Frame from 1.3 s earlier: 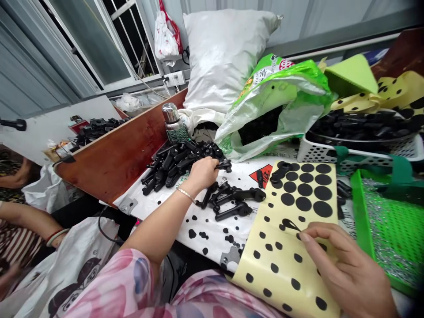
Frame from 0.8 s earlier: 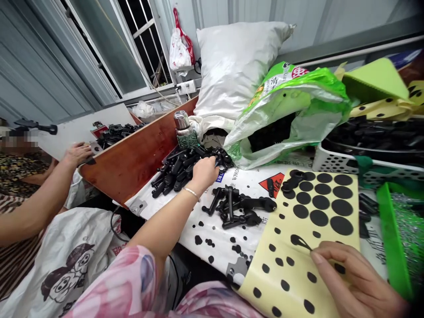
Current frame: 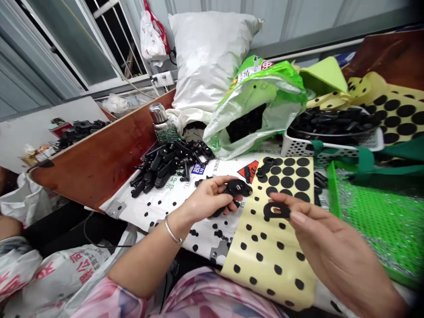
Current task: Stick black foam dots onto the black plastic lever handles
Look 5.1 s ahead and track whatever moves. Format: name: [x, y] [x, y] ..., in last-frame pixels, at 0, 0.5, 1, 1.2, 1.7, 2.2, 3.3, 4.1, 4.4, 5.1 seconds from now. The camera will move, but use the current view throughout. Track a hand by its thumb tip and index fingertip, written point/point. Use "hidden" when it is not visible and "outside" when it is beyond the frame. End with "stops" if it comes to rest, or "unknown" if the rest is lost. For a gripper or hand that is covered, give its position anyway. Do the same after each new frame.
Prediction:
black plastic lever handle: [235, 189] [251, 212] [251, 213] [250, 213] [252, 209] [250, 208] [243, 212] [247, 224] [249, 231] [253, 234]
black foam dot: [276, 211] [266, 214] [261, 213] [259, 212] [258, 209] [258, 207] [251, 205] [258, 214] [259, 219] [262, 219]
left hand: [236, 199]/[240, 180] [261, 234]/[264, 199] [262, 231]/[269, 201] [263, 227]/[268, 201] [256, 213]/[259, 197] [254, 214]/[257, 195] [248, 195]/[257, 197] [257, 205]/[262, 203] [261, 211]/[267, 211] [265, 213]/[269, 217]
right hand: [288, 212]/[281, 210] [277, 210]/[279, 219] [271, 209]/[267, 213] [269, 208]/[266, 209] [265, 207]/[267, 215] [268, 206]/[269, 215] [263, 190]/[263, 198] [262, 208]/[260, 208] [262, 215]/[260, 212] [255, 230]/[256, 210]

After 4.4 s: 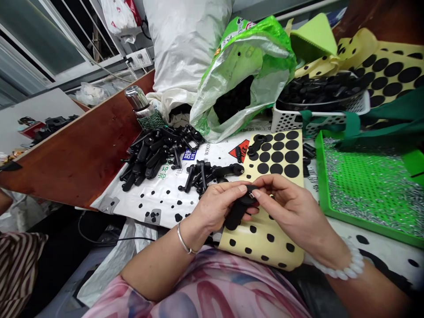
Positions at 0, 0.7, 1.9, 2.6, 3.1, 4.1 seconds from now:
black plastic lever handle: [240, 208] [244, 210] [277, 182] [275, 190] [275, 191] [281, 198]
black foam dot: [248, 195] [252, 195] [278, 198] [272, 206] [273, 207] [280, 216]
left hand: [250, 187]/[257, 187] [253, 188]/[259, 192] [277, 210]/[278, 181] [283, 218]/[281, 189] [283, 219]/[276, 191] [281, 227]/[287, 199]
right hand: [251, 190]/[250, 188] [246, 205]/[246, 186] [288, 203]/[286, 195] [289, 209]/[282, 200] [289, 208]/[284, 209] [294, 214]/[291, 221]

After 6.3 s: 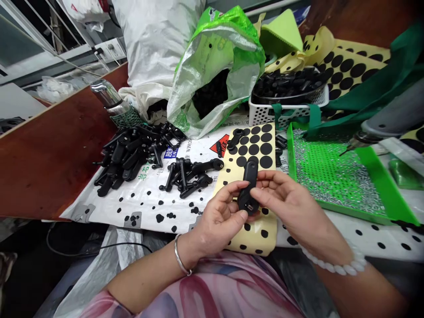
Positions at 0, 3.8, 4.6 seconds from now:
right hand: [251, 186]/[253, 177] [259, 155]/[257, 157] [245, 163]/[250, 161]

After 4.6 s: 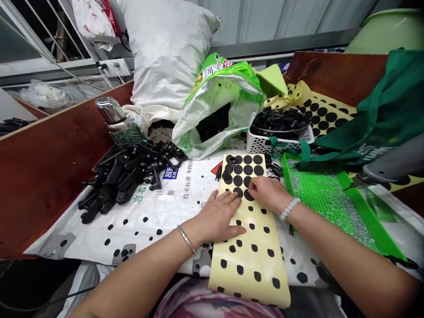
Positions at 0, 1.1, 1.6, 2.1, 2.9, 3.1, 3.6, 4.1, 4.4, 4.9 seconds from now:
black plastic lever handle: hidden hidden [158, 168] [198, 193] [225, 211] [224, 213] [223, 215] [223, 214] [224, 211] [222, 215]
black foam dot: [250, 194] [250, 202] [251, 203] [253, 205] [236, 209] [234, 210] [232, 212] [231, 212] [229, 209] [227, 209]
left hand: [246, 232]/[242, 198] [245, 232]/[241, 200] [172, 172]/[167, 165] [201, 189]/[198, 178] [233, 226]/[230, 198] [234, 227]/[231, 199] [235, 228]/[233, 201] [234, 223]/[231, 201] [229, 210]/[229, 201] [228, 228]/[227, 202]
right hand: [246, 189]/[250, 186] [255, 204]/[256, 210] unknown

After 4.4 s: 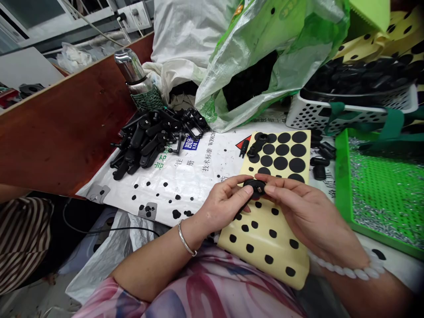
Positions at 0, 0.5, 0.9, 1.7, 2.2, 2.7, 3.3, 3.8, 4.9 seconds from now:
black plastic lever handle: [249, 188] [257, 191] [262, 200] [262, 195] [252, 198] [260, 212] [267, 212] [270, 209] [231, 183]
black foam dot: [256, 186] [256, 187] [259, 186] [257, 185] [249, 184] [251, 195] [255, 200] [252, 202] [233, 178]
left hand: [258, 188]/[256, 178] [252, 206]/[253, 179] [246, 184]/[251, 179] [250, 183]/[248, 179] [238, 179]/[250, 181] [236, 185]/[253, 186] [239, 187]/[259, 187] [233, 192]/[248, 184] [232, 190]/[228, 169]
right hand: [262, 184]/[262, 187] [260, 182]/[260, 189] [262, 179]/[260, 187] [263, 181]/[265, 181] [268, 171]/[260, 184] [253, 199]/[243, 199] [261, 203]/[253, 215] [259, 188]/[254, 220] [289, 177]/[283, 176]

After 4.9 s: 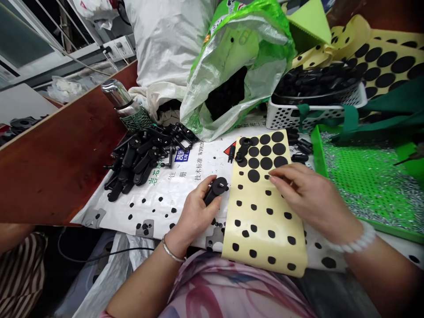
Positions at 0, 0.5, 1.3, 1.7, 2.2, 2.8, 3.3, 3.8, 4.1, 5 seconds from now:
black plastic lever handle: [215, 190] [196, 194] stops
black foam dot: [220, 185] hidden hidden hidden [206, 185] stops
black plastic lever handle: hidden hidden hidden hidden hidden [215, 187] [232, 193] [229, 195] stops
black foam dot: [254, 176] [253, 175] [262, 196] [260, 194] [258, 191] [253, 186] [243, 190] [238, 192] stops
flat black plastic lever piece: [242, 151] [242, 151] [242, 151] [244, 145] [215, 149] stops
left hand: [222, 196]/[217, 176] [241, 201]/[238, 178] [253, 199]/[245, 184] [239, 156]/[240, 159] [182, 147]/[179, 144] [219, 189]/[220, 171] [238, 212]/[238, 177] [239, 211]/[236, 178] [238, 209]/[237, 178] [241, 204]/[238, 180]
right hand: [271, 176]/[267, 175] [255, 171]/[254, 177] [272, 195]/[272, 199] unknown

